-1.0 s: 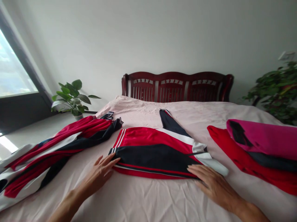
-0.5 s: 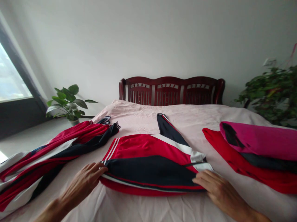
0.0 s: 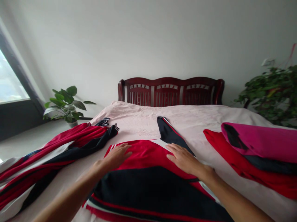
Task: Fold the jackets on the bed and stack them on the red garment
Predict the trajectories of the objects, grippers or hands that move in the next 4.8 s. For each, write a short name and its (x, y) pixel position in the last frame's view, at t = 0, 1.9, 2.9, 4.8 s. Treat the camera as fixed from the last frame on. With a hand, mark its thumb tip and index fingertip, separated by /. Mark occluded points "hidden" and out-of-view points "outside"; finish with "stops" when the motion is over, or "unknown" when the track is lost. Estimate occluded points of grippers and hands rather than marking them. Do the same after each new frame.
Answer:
red, navy and white track jacket: (153, 179) (156, 175) (161, 175) (151, 183)
left hand: (130, 153)/(133, 149) (129, 156)/(134, 152) (154, 148)/(151, 137) unknown
right hand: (168, 155)/(165, 147) (183, 140)/(182, 141) (180, 156)/(170, 154) (183, 148)/(184, 153)

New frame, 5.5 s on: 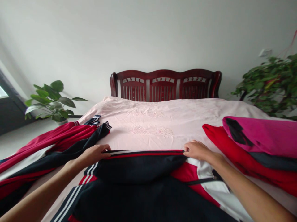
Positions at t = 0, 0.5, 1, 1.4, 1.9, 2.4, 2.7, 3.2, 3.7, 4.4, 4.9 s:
red, navy and white track jacket: (146, 188) (149, 192) (145, 197) (145, 202) (142, 205) stops
left hand: (110, 154)/(110, 153) (112, 163)/(115, 156) (113, 163)/(117, 155) (114, 167)/(117, 156) (113, 172)/(121, 161) (94, 174)/(101, 166) (84, 184)/(91, 174) (79, 185)/(85, 183) (81, 184)/(79, 184) (79, 183)/(76, 185) (79, 183)/(78, 185)
right hand: (186, 153)/(186, 154) (184, 150)/(182, 152) (167, 170)/(166, 172) (178, 194)/(175, 197) (174, 164)/(175, 153) (183, 164)/(185, 153) (183, 164)/(186, 153) (161, 194)/(161, 173) (159, 200)/(156, 179) (182, 190)/(176, 176) (181, 189)/(175, 175)

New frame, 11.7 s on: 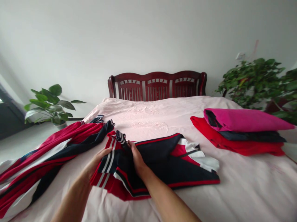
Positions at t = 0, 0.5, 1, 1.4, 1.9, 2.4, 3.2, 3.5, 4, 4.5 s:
red, navy and white track jacket: (151, 162) (168, 164) (169, 166) (169, 166) (166, 166) (148, 165) (163, 166) (163, 166) (165, 166) (169, 172)
left hand: (116, 149)/(119, 147) (162, 144)/(157, 140) (189, 189)/(188, 167) (148, 165)/(144, 155) (148, 158)/(146, 155) (154, 147)/(149, 139) (204, 205)/(196, 172) (181, 194)/(181, 170) (157, 156)/(159, 157) (160, 160)/(158, 153)
right hand: (135, 142)/(124, 139) (165, 138)/(159, 138) (153, 147)/(151, 139) (156, 149)/(155, 140) (154, 146)/(153, 139) (155, 135)/(142, 137) (151, 150)/(148, 142) (155, 147)/(154, 138) (171, 151)/(174, 142) (181, 155)/(170, 154)

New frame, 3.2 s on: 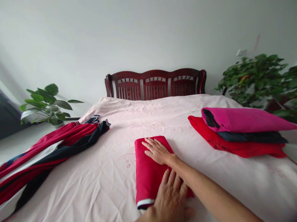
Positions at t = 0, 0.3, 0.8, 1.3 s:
red, navy and white track jacket: (155, 171) (155, 171) (159, 169) (161, 177)
left hand: (198, 212)/(190, 175) (174, 200)/(175, 174) (150, 159)/(153, 159) (151, 165)/(151, 155)
right hand: (145, 152)/(142, 143) (150, 148)/(149, 139) (166, 152)/(170, 142) (175, 158)/(164, 156)

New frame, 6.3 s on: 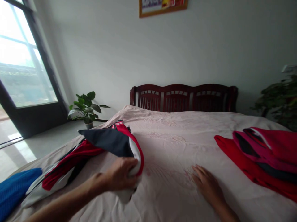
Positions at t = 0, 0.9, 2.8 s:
red, navy and white track jacket: (118, 151) hidden (169, 184)
right hand: (194, 174)/(192, 167) (195, 174)/(191, 167) (174, 157)/(172, 149)

